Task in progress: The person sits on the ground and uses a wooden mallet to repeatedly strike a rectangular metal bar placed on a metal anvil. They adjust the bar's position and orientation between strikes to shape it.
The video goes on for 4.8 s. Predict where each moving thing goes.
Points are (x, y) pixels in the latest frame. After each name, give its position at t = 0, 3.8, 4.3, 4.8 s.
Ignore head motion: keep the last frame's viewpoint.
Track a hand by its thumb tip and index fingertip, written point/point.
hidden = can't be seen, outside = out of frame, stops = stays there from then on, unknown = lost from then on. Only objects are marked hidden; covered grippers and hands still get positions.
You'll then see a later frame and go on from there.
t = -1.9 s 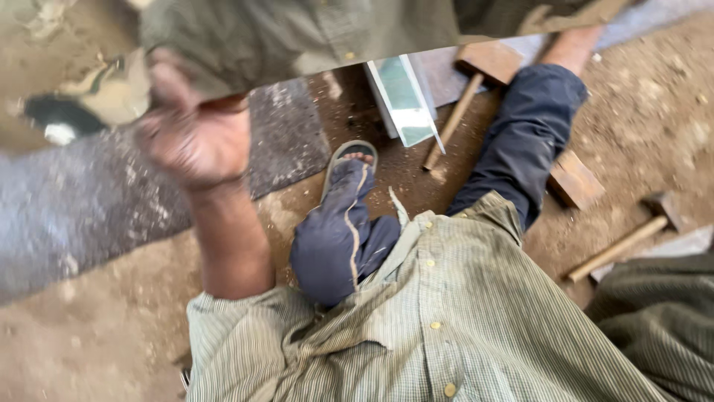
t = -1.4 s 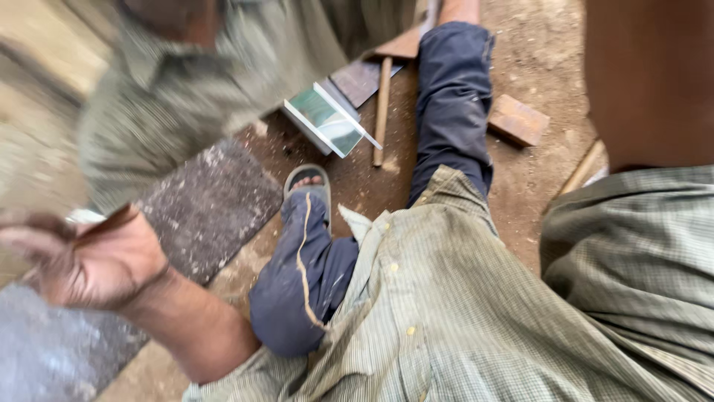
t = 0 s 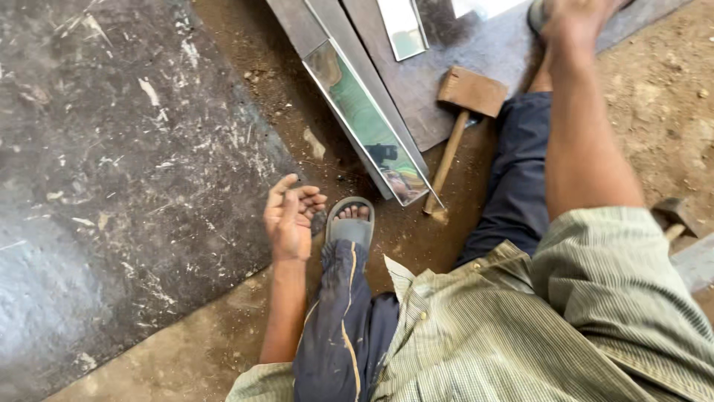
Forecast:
wooden mallet: (465, 108) (448, 184) (431, 157) (433, 158)
short shiny folded metal strip: (366, 121) hidden hidden (402, 122)
long thin metal wire: (332, 42) hidden hidden (424, 175)
right hand: (570, 3)/outside (482, 252)/(482, 263) (478, 226)/(475, 238) (474, 220)/(480, 234)

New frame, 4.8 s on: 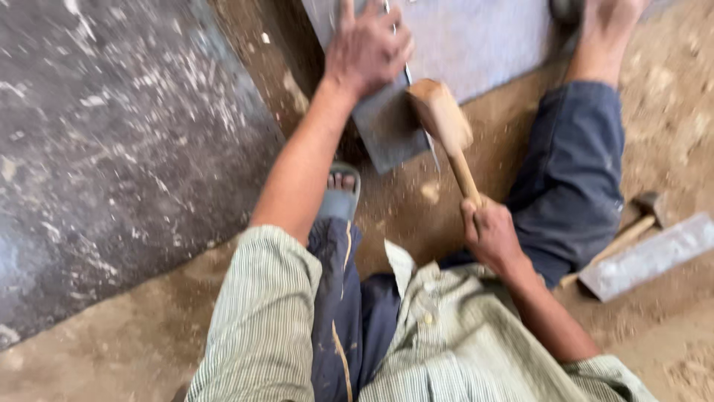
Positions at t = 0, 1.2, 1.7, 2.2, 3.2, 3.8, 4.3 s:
wooden mallet: (446, 128) (616, 89) (483, 86) (450, 121) outside outside outside
short shiny folded metal strip: (408, 78) hidden hidden (407, 69) (406, 46) (407, 47) (410, 58)
long thin metal wire: (431, 147) hidden hidden (398, 37) outside outside outside
right hand: (474, 201)/(477, 215) (496, 162)/(478, 177) (491, 188)/(483, 206) (479, 193)/(497, 213) (468, 86)/(464, 112) (460, 40)/(461, 72) (457, 28)/(463, 60)

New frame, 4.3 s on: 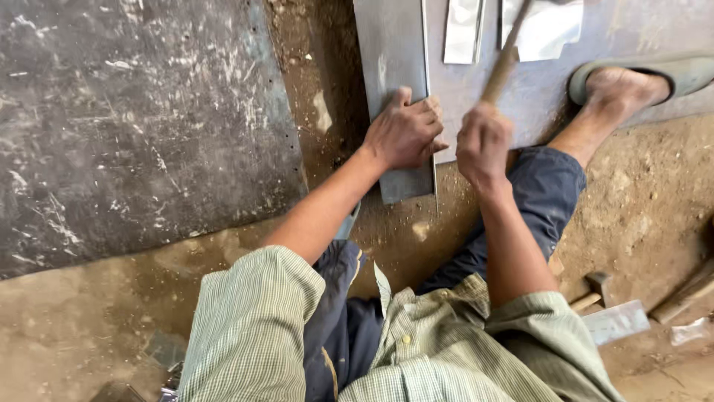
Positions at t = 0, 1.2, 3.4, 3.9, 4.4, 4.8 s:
wooden mallet: (515, 33) (448, 76) (439, 171) (468, 224) (509, 148) (569, 103)
short shiny folded metal strip: (430, 112) (423, 125) hidden hidden (413, 122) (444, 102)
long thin metal wire: (425, 45) (422, 101) hidden hidden (412, 100) (445, 37)
left hand: (452, 144)/(434, 130) (430, 173)/(420, 176) unknown
right hand: (476, 100)/(474, 127) (455, 160)/(457, 184) (454, 255)/(451, 270) (457, 277)/(451, 289) (442, 230)/(445, 236) (461, 172)/(465, 171)

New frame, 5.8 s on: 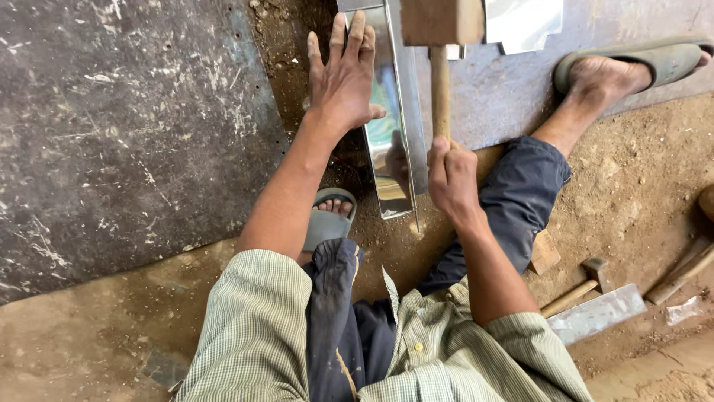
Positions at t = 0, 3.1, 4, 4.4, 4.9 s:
wooden mallet: (441, 39) (474, 198) (492, 137) (400, 261) (400, 261)
short shiny folded metal strip: (382, 117) hidden (384, 121) (353, 102) (413, 213)
long thin metal wire: (390, 33) hidden (400, 106) (353, 1) (330, 103)
right hand: (439, 135)/(434, 162) (455, 258)/(448, 267) (461, 226)/(466, 244) (376, 195)/(410, 158) (450, 275)/(471, 259)

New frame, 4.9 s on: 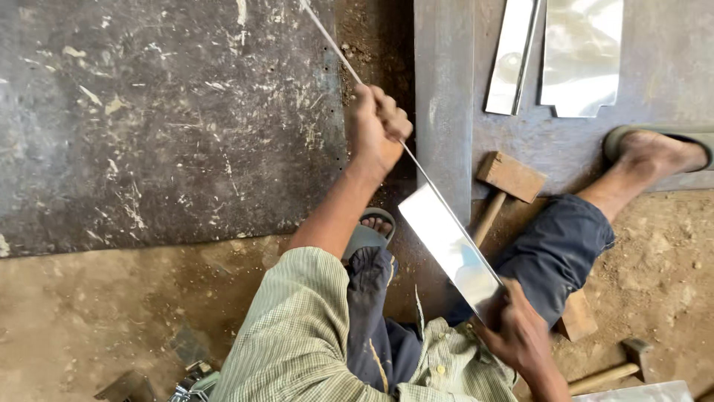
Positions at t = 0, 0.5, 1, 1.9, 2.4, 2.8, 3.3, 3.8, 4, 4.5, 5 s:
short shiny folded metal strip: (452, 251) (633, 342) (440, 213) (138, 330) outside outside hidden hidden hidden hidden hidden
long thin metal wire: (396, 136) (359, 111) (353, 125) (353, 125) (353, 125) (353, 125) (353, 125) (346, 113) (349, 148) (316, 161) (357, 152)
long shiny folded metal strip: (513, 50) (513, 50) (513, 50) (513, 50) (513, 50) (513, 50) (513, 50) (513, 50) (513, 50) (514, 75) (418, 108)
left hand: (346, 72)/(373, 90) (313, 84)/(321, 87) (425, 220)/(428, 187) (148, 360)/(156, 353) outside outside (279, 177)/(279, 163) (404, 190)/(398, 198) (390, 188)/(391, 187) (379, 160)/(382, 164) (382, 169)/(378, 137)
right hand: (480, 320)/(505, 309) (573, 370)/(603, 379) (434, 256)/(446, 244) (461, 260)/(463, 253) (467, 265)/(469, 259) (448, 242)/(455, 238) (482, 265)/(486, 257) (503, 127)/(523, 127) (487, 153)/(508, 147) (487, 100)/(499, 96) (450, 221)/(477, 178)

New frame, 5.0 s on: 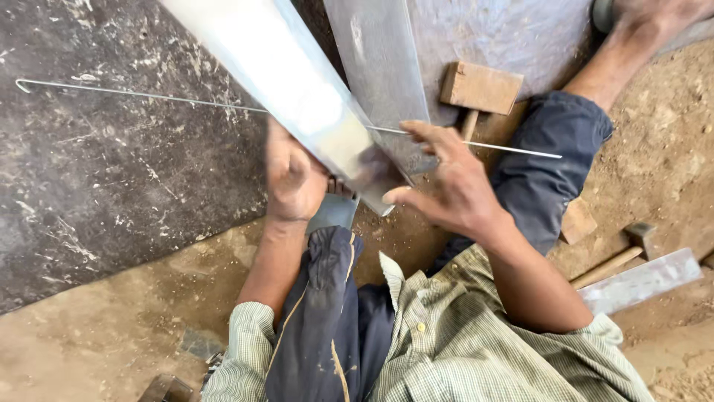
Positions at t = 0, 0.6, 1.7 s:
long thin metal wire: (288, 114) (364, 65) (399, 93)
long shiny folded metal strip: (284, 78) (245, 97) (381, 92)
left hand: (305, 143)/(293, 99) (256, 102)/(233, 89) (401, 56)/(364, 30)
right hand: (404, 180)/(424, 119) (458, 193)/(459, 216) (428, 212)/(425, 225)

